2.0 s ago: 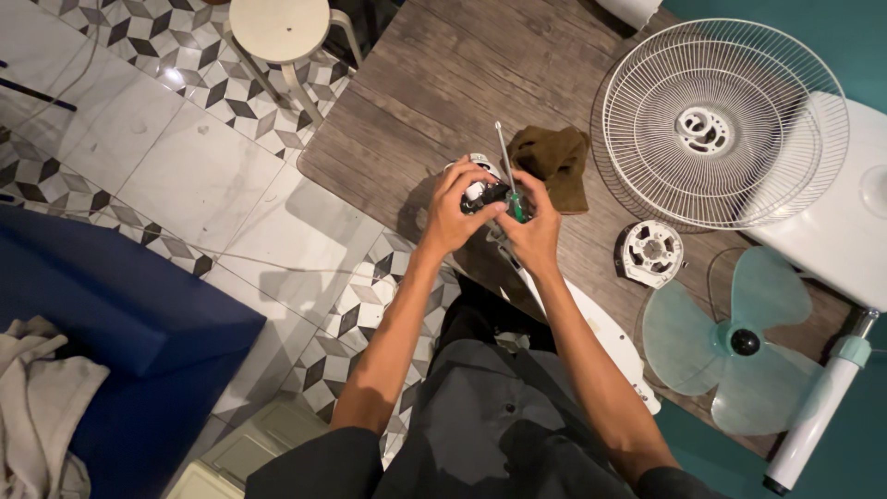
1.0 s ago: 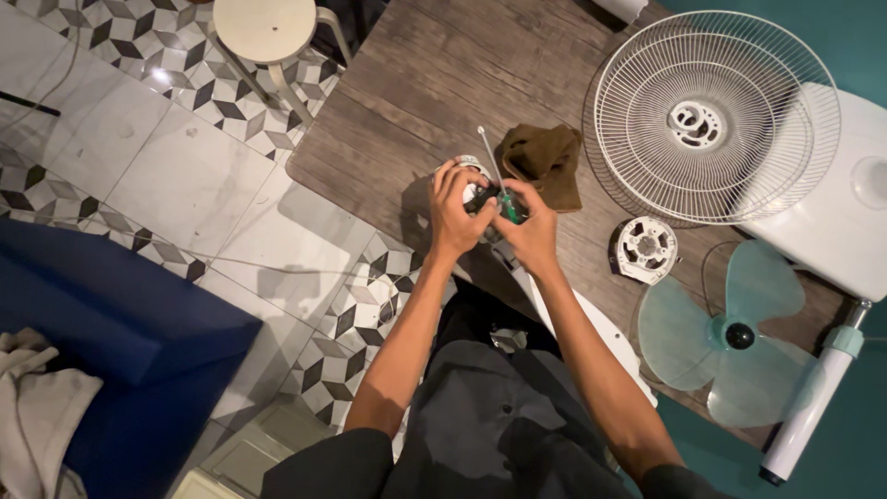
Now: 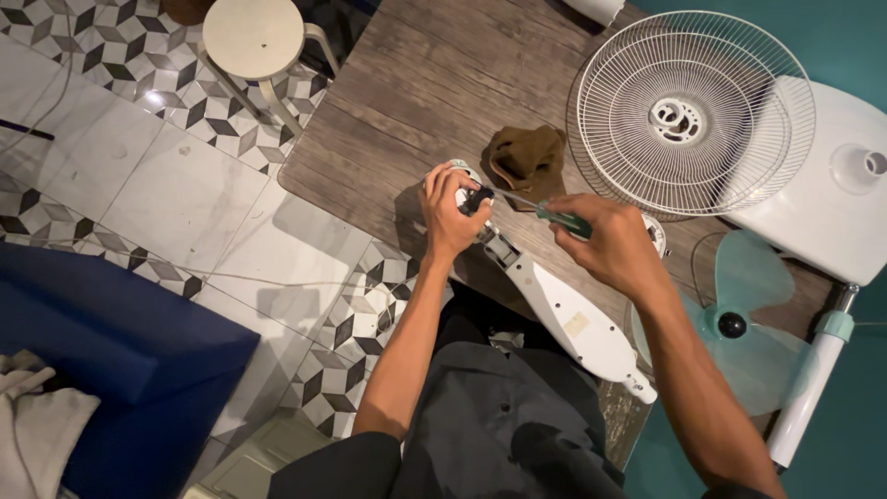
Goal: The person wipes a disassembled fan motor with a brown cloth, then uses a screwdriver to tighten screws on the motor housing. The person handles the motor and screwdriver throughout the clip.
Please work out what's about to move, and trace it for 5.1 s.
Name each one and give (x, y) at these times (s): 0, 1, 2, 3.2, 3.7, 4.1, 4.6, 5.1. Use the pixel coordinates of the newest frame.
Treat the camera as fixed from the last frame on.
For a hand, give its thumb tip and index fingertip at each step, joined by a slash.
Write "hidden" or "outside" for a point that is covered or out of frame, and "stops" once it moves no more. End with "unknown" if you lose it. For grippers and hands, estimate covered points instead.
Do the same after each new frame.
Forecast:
green-handled screwdriver: (543, 212) (531, 214) (520, 208) (524, 206) (524, 202) (522, 207) (525, 203) (526, 200)
right hand: (555, 232)/(552, 209) (543, 229)/(538, 208) (540, 228)/(523, 201) (539, 226)/(536, 200) (536, 208)/(543, 197) (542, 237)/(542, 200) (546, 226)/(538, 195) (539, 206)/(548, 202)

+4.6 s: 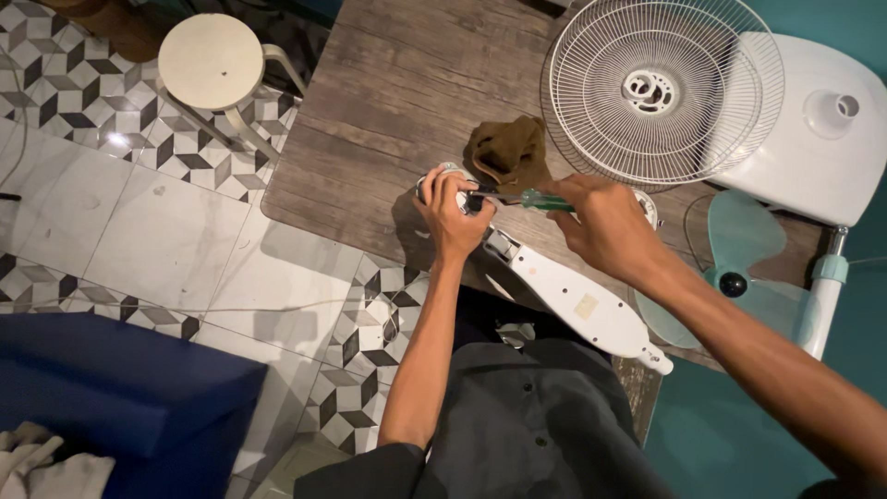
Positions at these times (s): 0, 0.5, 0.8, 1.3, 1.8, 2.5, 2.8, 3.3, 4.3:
right hand: (556, 219)/(543, 189) (544, 200)/(552, 194) (551, 224)/(561, 187) (564, 211)/(559, 187) (552, 171)/(565, 179) (554, 200)/(553, 173) (551, 177)/(572, 184) (560, 203)/(561, 178) (560, 199)/(565, 184)

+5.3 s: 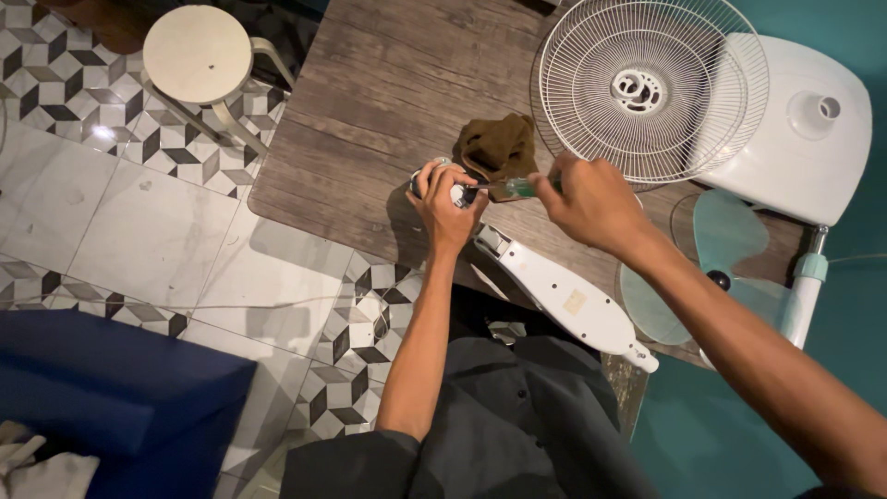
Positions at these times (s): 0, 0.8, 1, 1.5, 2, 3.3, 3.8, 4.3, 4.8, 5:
green-handled screwdriver: (520, 186) (525, 184) (524, 185) (522, 185) (527, 187) (526, 184) (530, 193) (531, 188) (537, 190) (538, 191)
right hand: (534, 182)/(555, 187) (542, 184)/(564, 185) (541, 183)/(566, 181) (539, 195)/(564, 186) (542, 207)/(557, 168) (541, 170)/(569, 187) (549, 215)/(551, 182) (548, 191)/(564, 186) (562, 204)/(568, 175) (568, 208)/(568, 186)

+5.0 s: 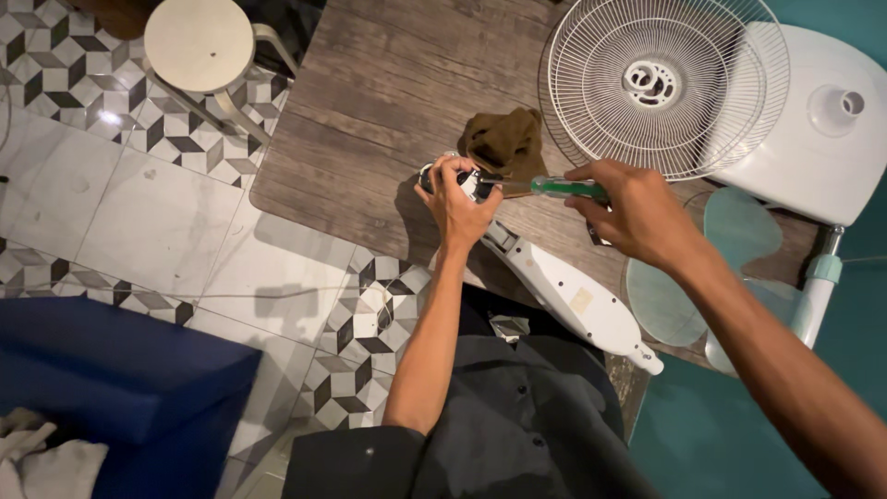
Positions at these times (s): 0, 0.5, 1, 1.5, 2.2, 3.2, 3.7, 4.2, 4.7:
green-handled screwdriver: (543, 186) (545, 180) (550, 183) (554, 179) (552, 184) (569, 173) (588, 197) (571, 179) (554, 186)
right hand: (574, 205)/(575, 180) (571, 175)/(589, 179) (583, 202)/(587, 179) (590, 163)/(600, 190) (579, 195)/(589, 177) (604, 165)/(620, 186) (625, 205)/(624, 208) (589, 192)/(591, 190) (568, 211)/(578, 196)

